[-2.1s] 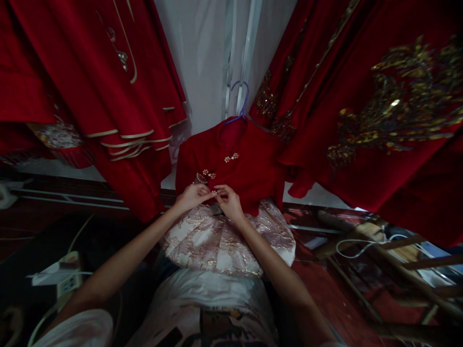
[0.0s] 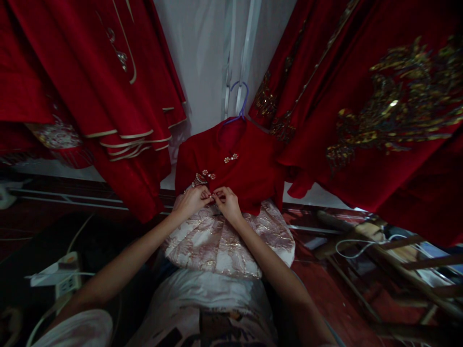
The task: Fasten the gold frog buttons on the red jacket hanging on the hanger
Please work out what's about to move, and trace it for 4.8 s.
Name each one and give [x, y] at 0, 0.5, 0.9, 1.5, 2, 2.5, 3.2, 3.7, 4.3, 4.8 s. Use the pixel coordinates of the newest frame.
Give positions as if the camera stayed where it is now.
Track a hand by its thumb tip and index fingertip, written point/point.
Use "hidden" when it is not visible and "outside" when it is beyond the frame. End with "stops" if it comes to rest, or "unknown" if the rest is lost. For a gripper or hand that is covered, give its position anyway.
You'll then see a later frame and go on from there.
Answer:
left hand: [212, 200]/[210, 198] [210, 198]/[209, 194] [211, 199]/[210, 195] [211, 197]/[209, 196] [213, 201]/[210, 199] [222, 178]/[219, 184] [216, 173]/[216, 171] [237, 161]/[238, 161] [236, 161]/[237, 157] [234, 161]/[234, 159]
right hand: [217, 196]/[214, 193] [225, 186]/[221, 183] [223, 189]/[221, 186] [216, 198]/[214, 194] [215, 201]/[215, 197] [229, 205]/[228, 200] [235, 206]/[234, 201] [229, 211]/[227, 206] stops

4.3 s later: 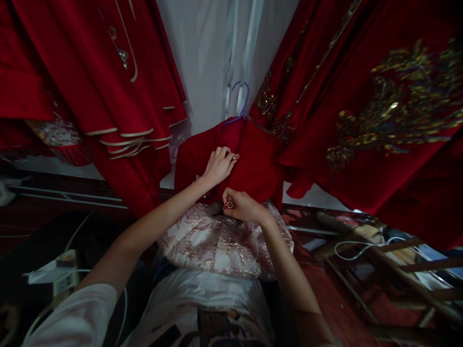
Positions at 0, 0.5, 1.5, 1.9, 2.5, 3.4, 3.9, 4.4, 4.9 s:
left hand: [236, 161]/[237, 157] [234, 161]/[234, 159] [229, 161]/[228, 154] [213, 179]/[215, 177] [201, 178]/[212, 177] [210, 181]/[213, 180] [209, 180]/[212, 180] [212, 179]/[207, 180] [230, 179]/[231, 178]

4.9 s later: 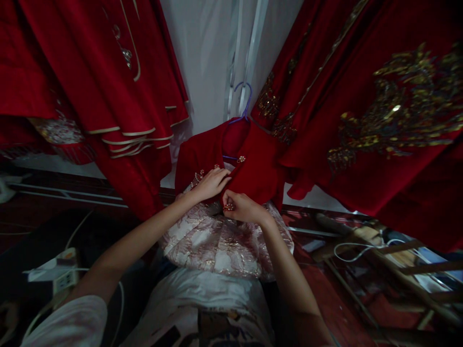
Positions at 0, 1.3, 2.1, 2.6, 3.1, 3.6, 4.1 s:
red jacket with gold frog buttons: [234, 168] [235, 169] [235, 166] [236, 166] [236, 160] [235, 155] [234, 157]
left hand: [231, 178]/[232, 178] [228, 178]/[225, 178] [231, 177]/[227, 184] [226, 178]/[223, 152] [214, 153]/[222, 138] [204, 139]/[203, 130] [194, 146]/[197, 135]
right hand: [227, 211]/[226, 206] [231, 195]/[232, 188] [227, 189]/[230, 183] [231, 182]/[236, 165] [249, 168]/[242, 156] [252, 147]/[273, 134] [263, 142]/[272, 145]

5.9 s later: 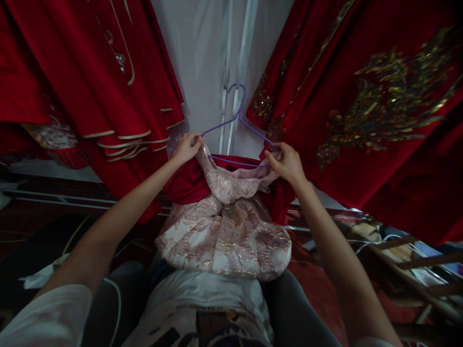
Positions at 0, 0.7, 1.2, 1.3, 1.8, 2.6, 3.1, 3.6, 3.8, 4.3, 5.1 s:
left hand: [201, 141]/[201, 136] [191, 141]/[193, 138] [185, 149]/[185, 152] [183, 153]/[181, 157] [207, 155]/[211, 157] [207, 147]/[209, 154] [207, 148]/[207, 152] [208, 149]/[207, 153] [210, 151]/[209, 155] [211, 150]/[211, 155] [178, 151]/[179, 153]
right hand: [269, 153]/[271, 147] [290, 152]/[282, 149] [296, 155]/[290, 153] [295, 160]/[290, 158] [295, 164]/[290, 165] [300, 174]/[296, 175] [302, 166]/[299, 166] [301, 164]/[296, 164] [295, 158]/[292, 158] [269, 141]/[270, 147] [274, 137]/[276, 146]

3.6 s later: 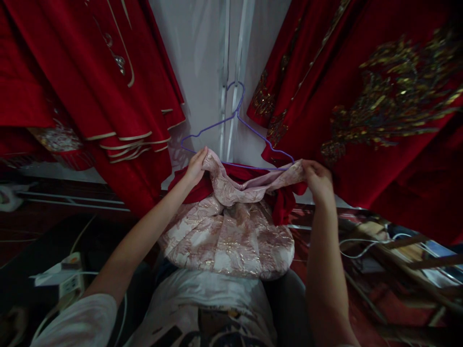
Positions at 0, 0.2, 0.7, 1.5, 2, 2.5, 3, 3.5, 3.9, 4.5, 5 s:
red jacket with gold frog buttons: [229, 175] [229, 175] [229, 175] [229, 175] [229, 175] [229, 175] [229, 175] [230, 174] [231, 172] [231, 170] [233, 158]
left hand: [208, 148]/[208, 152] [210, 150]/[210, 154] [211, 149]/[211, 154] [178, 151]/[180, 152] [178, 149]/[179, 149] [207, 137]/[206, 138] [200, 171]/[199, 161] [195, 168]/[194, 165] [194, 165]/[192, 167] [191, 162]/[190, 162] [191, 127]/[193, 131]
right hand: [304, 162]/[298, 162] [297, 156]/[294, 156] [270, 138]/[271, 145] [275, 135]/[277, 144] [275, 135]/[277, 144] [276, 136]/[279, 144] [284, 163]/[278, 165] [269, 186]/[271, 180] [275, 176]/[279, 179] [279, 167]/[278, 168] [298, 144]/[290, 149]

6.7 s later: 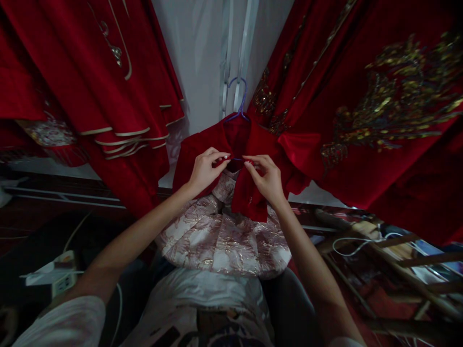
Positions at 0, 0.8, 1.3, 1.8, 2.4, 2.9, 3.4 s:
right hand: [248, 164]/[244, 157] [239, 164]/[237, 160] [238, 161]/[236, 157] [238, 163]/[235, 159] [237, 164]/[235, 160] [239, 161]/[237, 158] [239, 159]/[239, 156]

